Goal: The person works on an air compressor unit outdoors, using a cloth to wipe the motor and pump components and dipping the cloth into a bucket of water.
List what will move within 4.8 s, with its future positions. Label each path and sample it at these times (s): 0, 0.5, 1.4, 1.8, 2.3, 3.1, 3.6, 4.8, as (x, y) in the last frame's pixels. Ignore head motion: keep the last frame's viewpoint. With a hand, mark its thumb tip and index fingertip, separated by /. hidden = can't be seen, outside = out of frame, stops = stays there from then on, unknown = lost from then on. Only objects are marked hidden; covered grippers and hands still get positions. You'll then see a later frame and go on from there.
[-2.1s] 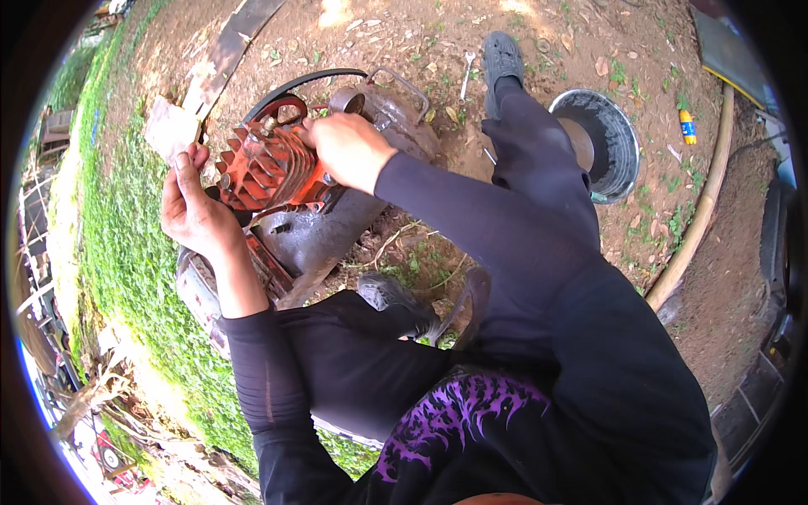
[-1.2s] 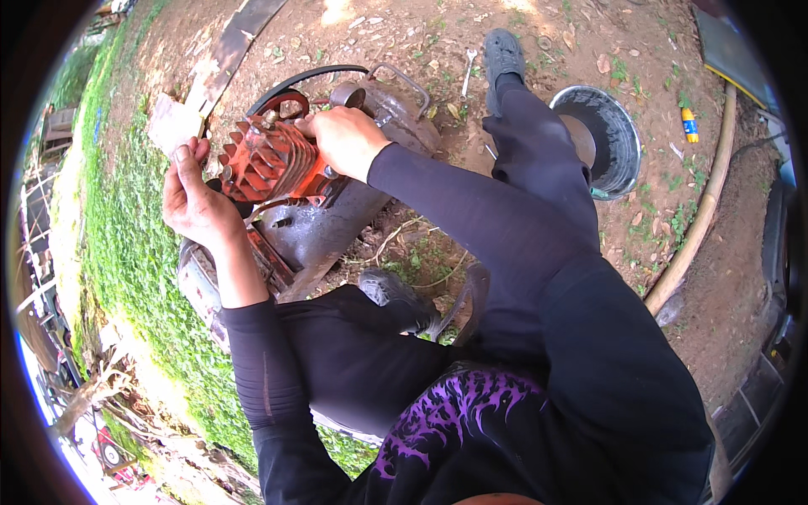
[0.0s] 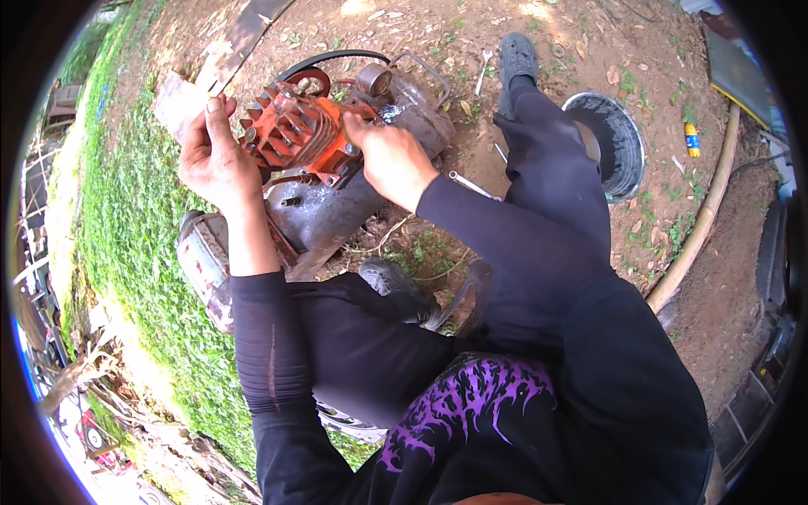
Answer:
dark brown and yellow scrubbing cloth: (357, 115) (658, 56) (703, 286) (736, 164) (586, 124) (585, 162) (333, 112) (321, 99)
left hand: (212, 103)/(221, 99) (215, 107)/(220, 101) (267, 64)/(244, 69) (272, 59)/(246, 65) (241, 94)/(225, 100) (250, 95)/(236, 100) (250, 90)/(239, 97) (230, 94)/(230, 97)
right hand: (362, 139)/(352, 124) (659, 67)/(654, 54) (710, 288)/(711, 281) (736, 167)/(738, 153) (595, 123)/(597, 119) (592, 149)/(586, 149) (364, 122)/(339, 107) (343, 109)/(322, 100)

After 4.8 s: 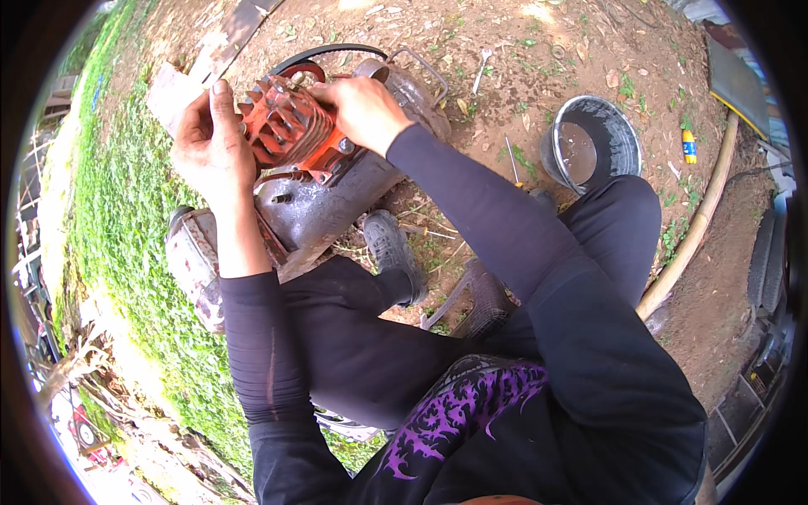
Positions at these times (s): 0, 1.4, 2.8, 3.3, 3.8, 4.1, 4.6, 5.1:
dark brown and yellow scrubbing cloth: (316, 93) (380, 102) (377, 92) (380, 79) (328, 78) (290, 113) (358, 106) (419, 106)
left hand: (222, 86)/(222, 89) (116, 168)/(139, 152) (140, 145)/(158, 139) (152, 129)/(167, 127) (166, 119)/(180, 115) (183, 123)/(193, 120) (208, 122)/(211, 115) (237, 135)/(232, 116)
right hand: (339, 105)/(317, 94) (399, 110)/(374, 102) (380, 116)/(379, 106) (384, 81)/(388, 94) (345, 65)/(336, 47) (316, 114)/(299, 106) (278, 77)/(264, 66) (426, 96)/(426, 83)

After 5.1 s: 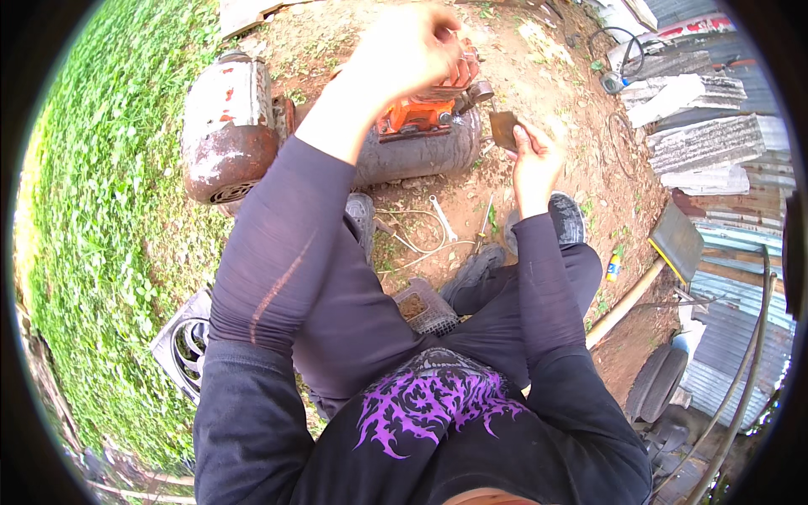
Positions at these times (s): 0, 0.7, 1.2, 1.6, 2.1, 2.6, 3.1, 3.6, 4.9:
dark brown and yellow scrubbing cloth: (505, 130) (506, 105) (519, 114) (526, 112) (526, 123) (511, 147) (509, 51) (461, 55) (463, 67)
left hand: (463, 47)/(453, 34) (505, 104)/(507, 102) (509, 117)/(502, 115) (504, 120)/(485, 109) (512, 122)/(501, 117) (505, 118)/(508, 114) (431, 7)/(424, 1) outside (388, 26)/(389, 34)
right hand: (517, 128)/(518, 121) (526, 129)/(530, 105) (527, 127)/(519, 125) (526, 131)/(523, 124) (518, 139)/(544, 106) (499, 133)/(515, 112) (514, 62)/(511, 52) (494, 71)/(466, 53) (475, 78)/(466, 59)

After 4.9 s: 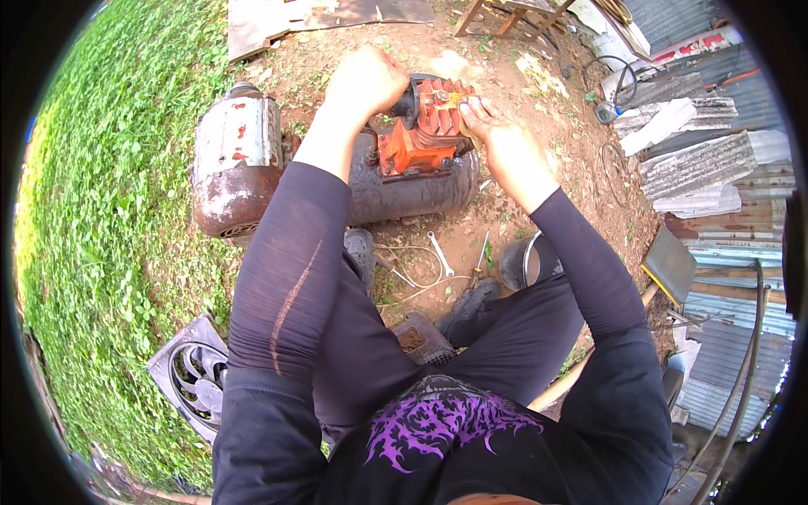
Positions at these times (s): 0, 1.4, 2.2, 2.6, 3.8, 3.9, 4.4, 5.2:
dark brown and yellow scrubbing cloth: (465, 114) (431, 86) (481, 124) (494, 155) (489, 187) (508, 179) (465, 116) (466, 99)
left hand: (394, 72)/(394, 78) (379, 72)/(378, 80) (413, 73)/(410, 65) (439, 97)/(436, 89) (438, 95)/(424, 90) (440, 93)/(425, 89) (417, 51)/(396, 59) (371, 64)/(363, 68)
right hand: (476, 125)/(467, 105) (442, 105)/(436, 86) (494, 141)/(475, 108) (513, 183)/(496, 139) (502, 210)/(494, 172) (520, 183)/(518, 151) (476, 134)/(468, 110) (473, 113)/(473, 103)

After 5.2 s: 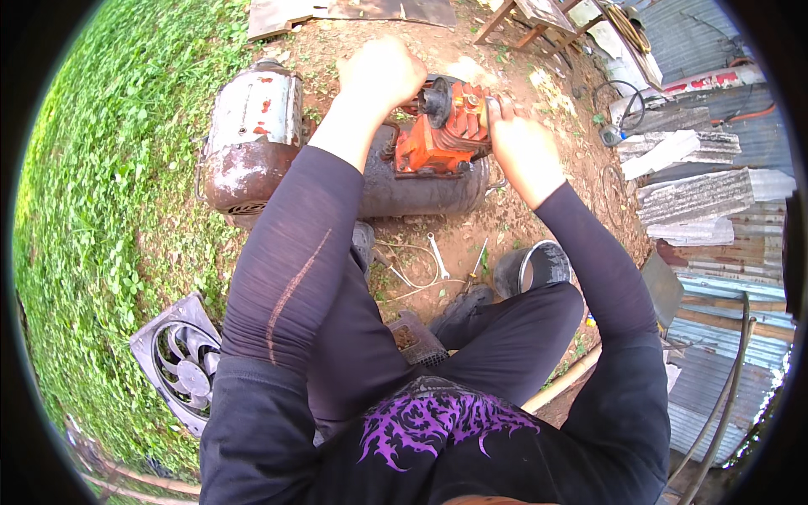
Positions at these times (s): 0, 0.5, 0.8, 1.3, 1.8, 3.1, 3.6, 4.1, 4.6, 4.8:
dark brown and yellow scrubbing cloth: (494, 107) (538, 126) (503, 116) (510, 114) (533, 274) (478, 99) (498, 98) (483, 104) (522, 110) (515, 106)
left hand: (407, 59)/(397, 61) (417, 65)/(408, 67) (426, 69)/(416, 68) (484, 119)/(476, 111) (449, 125)/(463, 90) (463, 131)/(463, 84) (453, 106)/(447, 93) (460, 100)/(449, 83) (456, 98)/(444, 82) (454, 97)/(445, 82)
right hand: (498, 121)/(500, 112) (550, 140)/(544, 114) (510, 138)/(503, 111) (532, 150)/(512, 115) (539, 276)/(537, 278) (510, 114)/(489, 87) (502, 123)/(479, 101) (504, 116)/(488, 95) (525, 118)/(501, 96) (533, 114)/(515, 93)

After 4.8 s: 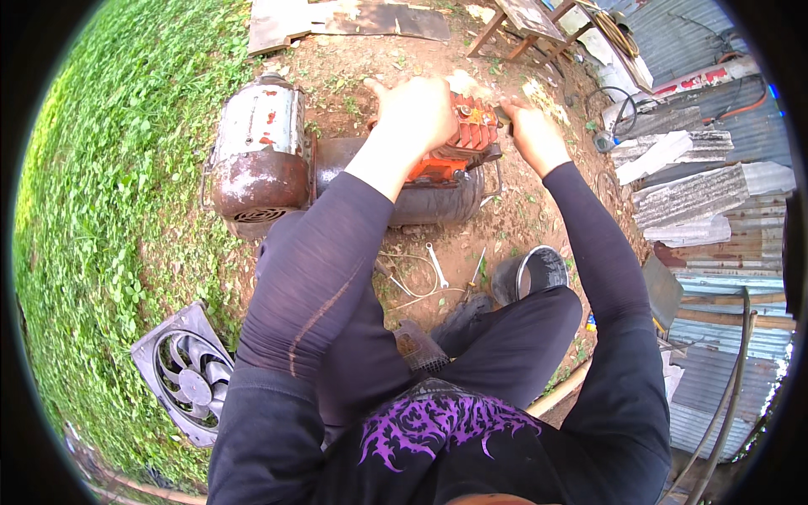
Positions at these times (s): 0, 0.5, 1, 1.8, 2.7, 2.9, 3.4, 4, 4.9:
dark brown and yellow scrubbing cloth: (504, 115) (491, 97) (502, 120) (519, 120) (497, 110) (514, 110) (502, 124) (490, 105) (504, 119)
left hand: (446, 108)/(437, 94) (447, 103)/(434, 101) (444, 97)/(432, 96) (453, 97)/(433, 98) (449, 84)/(430, 90) (444, 85)/(424, 88) (445, 85)/(422, 89) (428, 86)/(414, 89) (427, 86)/(411, 91)
right hand: (521, 122)/(504, 103) (511, 114)/(493, 84) (513, 117)/(496, 99) (530, 119)/(514, 106) (506, 111)/(486, 108) (522, 109)/(504, 109) (510, 127)/(492, 110) (499, 108)/(487, 108) (525, 121)/(502, 107)

